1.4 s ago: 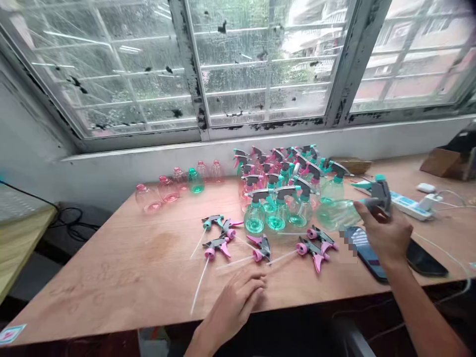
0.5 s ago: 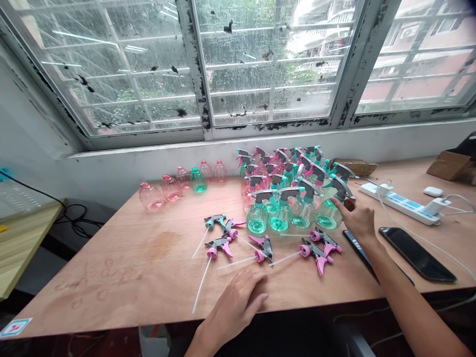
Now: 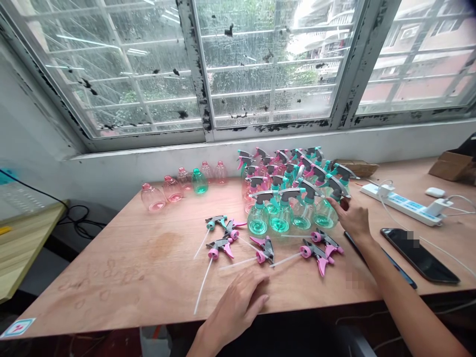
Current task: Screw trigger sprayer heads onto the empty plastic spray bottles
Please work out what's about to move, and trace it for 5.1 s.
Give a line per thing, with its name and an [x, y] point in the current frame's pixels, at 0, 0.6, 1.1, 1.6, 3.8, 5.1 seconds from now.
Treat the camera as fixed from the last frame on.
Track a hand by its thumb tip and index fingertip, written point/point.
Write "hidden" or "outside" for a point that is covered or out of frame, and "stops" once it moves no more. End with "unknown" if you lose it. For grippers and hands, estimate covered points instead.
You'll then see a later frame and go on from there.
clear green plastic bottle: [200, 182] [200, 182] [200, 182] [200, 182] [208, 192] [280, 348]
teal and gray trigger sprayer head: [217, 222] [217, 222] [217, 222] [217, 222] [217, 222] [208, 226]
left hand: [265, 300]/[272, 281] [266, 298]/[273, 281] [267, 297]/[274, 281] [266, 297]/[275, 280] [211, 191]/[210, 184] outside/[295, 336]
right hand: [331, 198]/[341, 209] [325, 209]/[338, 203] [322, 217]/[340, 203] [324, 218]/[342, 203] [327, 238]/[320, 230] [205, 226]/[204, 218]

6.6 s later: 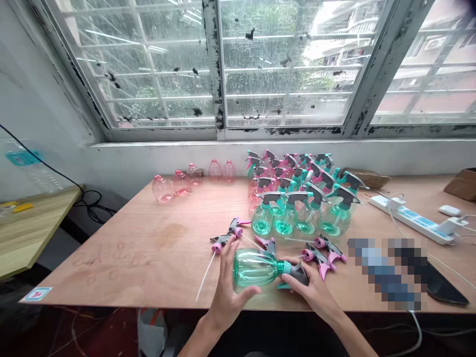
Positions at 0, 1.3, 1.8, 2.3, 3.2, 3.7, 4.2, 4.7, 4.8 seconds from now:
left hand: [262, 291]/[239, 242] [253, 292]/[239, 244] stops
right hand: [284, 274]/[280, 262] [286, 276]/[284, 269] stops

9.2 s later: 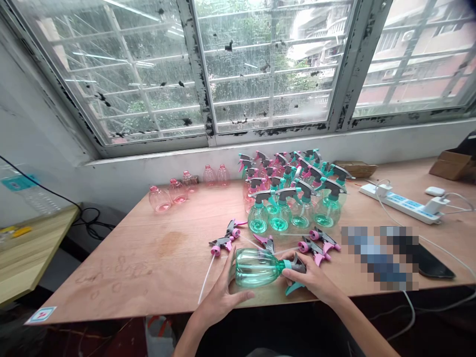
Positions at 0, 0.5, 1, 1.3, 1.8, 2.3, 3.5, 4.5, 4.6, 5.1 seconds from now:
left hand: [253, 292]/[234, 245] [251, 289]/[234, 244] [251, 290]/[236, 245] [250, 289]/[239, 248] [250, 292]/[238, 248] [252, 293]/[238, 247] [263, 286]/[235, 238] [259, 281]/[235, 238] [260, 285]/[234, 239] [261, 285]/[235, 239]

